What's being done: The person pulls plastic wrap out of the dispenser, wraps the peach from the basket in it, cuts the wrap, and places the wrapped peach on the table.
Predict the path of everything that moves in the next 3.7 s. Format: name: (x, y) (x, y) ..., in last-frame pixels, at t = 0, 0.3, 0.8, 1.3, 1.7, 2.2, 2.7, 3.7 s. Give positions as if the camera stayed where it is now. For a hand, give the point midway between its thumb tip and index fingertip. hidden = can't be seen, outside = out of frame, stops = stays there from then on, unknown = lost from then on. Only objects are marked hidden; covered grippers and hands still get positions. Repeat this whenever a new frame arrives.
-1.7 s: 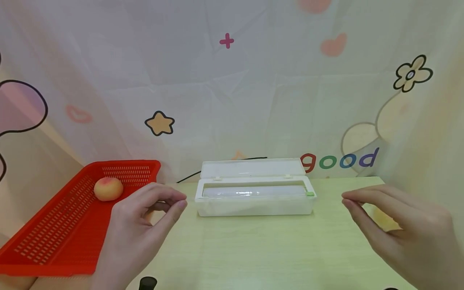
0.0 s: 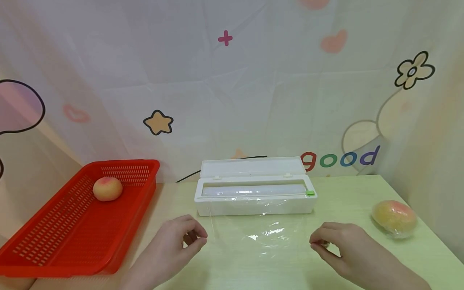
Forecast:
clear plastic wrap sheet: (258, 227) (257, 235) (258, 244) (258, 250) stops
left hand: (210, 234) (213, 245) (213, 258) (214, 270) (215, 259) (213, 262) (213, 260) (193, 222)
right hand: (308, 243) (305, 253) (308, 270) (310, 270) (309, 256) (312, 258) (314, 254) (312, 239)

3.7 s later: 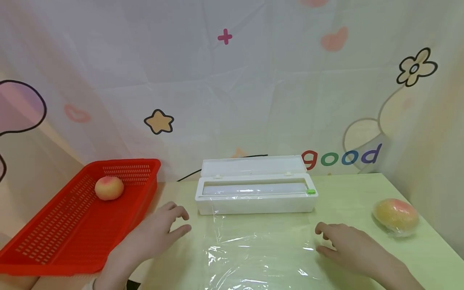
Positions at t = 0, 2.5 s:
right hand: (313, 237) (306, 200)

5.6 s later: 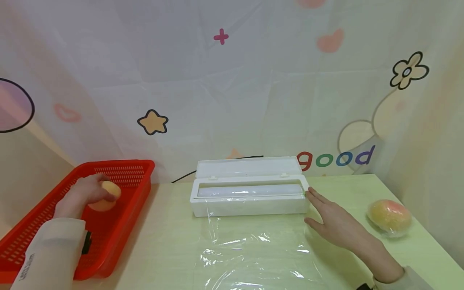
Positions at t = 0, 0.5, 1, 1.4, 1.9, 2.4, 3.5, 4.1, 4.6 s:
yellow-pink peach: hidden (116, 180) (133, 169) (149, 171) (182, 181) (210, 202) (260, 260) (264, 272) (263, 273)

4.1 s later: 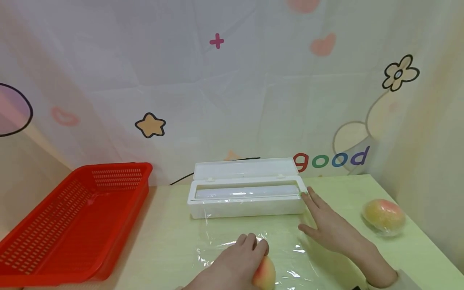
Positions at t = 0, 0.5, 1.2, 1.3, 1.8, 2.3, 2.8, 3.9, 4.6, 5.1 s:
yellow-pink peach: (261, 273) (260, 274) (260, 274) (260, 274) (260, 273) (260, 270) (259, 267) (257, 255) (256, 251) (253, 245)
clear plastic wrap sheet: (265, 239) (265, 239) (262, 238) (262, 238) (261, 238) (258, 234) (257, 231) (261, 230) (262, 230) (258, 233)
left hand: (263, 264) (261, 262) (255, 254) (255, 254) (255, 254) (257, 248) (258, 251) (258, 250) (257, 246) (255, 238)
right hand: (297, 204) (290, 239) (293, 280) (294, 281) (296, 280) (290, 270) (288, 265) (289, 260) (276, 258) (260, 260)

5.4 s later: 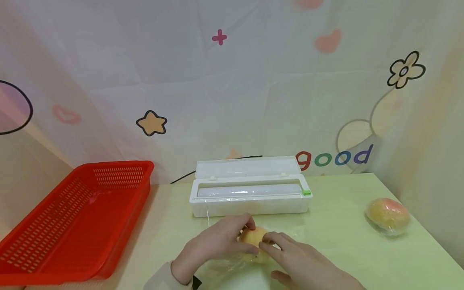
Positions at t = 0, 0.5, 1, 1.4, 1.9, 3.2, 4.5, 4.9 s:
yellow-pink peach: (254, 244) (256, 243) (255, 242) (255, 240) (254, 237) (254, 233) (254, 228) (253, 224)
clear plastic wrap sheet: (258, 234) (257, 236) (256, 237) (255, 236) (253, 234) (252, 231) (254, 226) (253, 223)
left hand: (256, 235) (254, 235) (254, 229) (253, 227) (239, 232) (226, 233) (250, 220) (249, 221)
right hand: (263, 256) (265, 249) (263, 245) (260, 245) (261, 236) (261, 232) (259, 226) (260, 222)

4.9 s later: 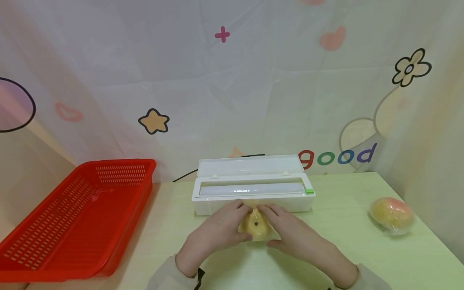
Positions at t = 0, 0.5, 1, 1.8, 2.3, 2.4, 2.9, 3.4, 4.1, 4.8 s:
yellow-pink peach: (256, 223) (257, 222) (256, 220) (256, 216) (254, 216) (253, 216) (252, 215) (253, 213) (255, 208) (254, 203)
clear plastic wrap sheet: (256, 222) (258, 221) (258, 219) (258, 216) (254, 214) (253, 214) (252, 213) (253, 212) (255, 207) (254, 202)
left hand: (252, 220) (252, 219) (252, 219) (252, 214) (253, 208) (253, 207) (251, 206) (250, 204) (251, 207) (251, 199)
right hand: (262, 220) (275, 225) (280, 229) (271, 222) (259, 220) (258, 220) (258, 216) (258, 208) (260, 204) (262, 199)

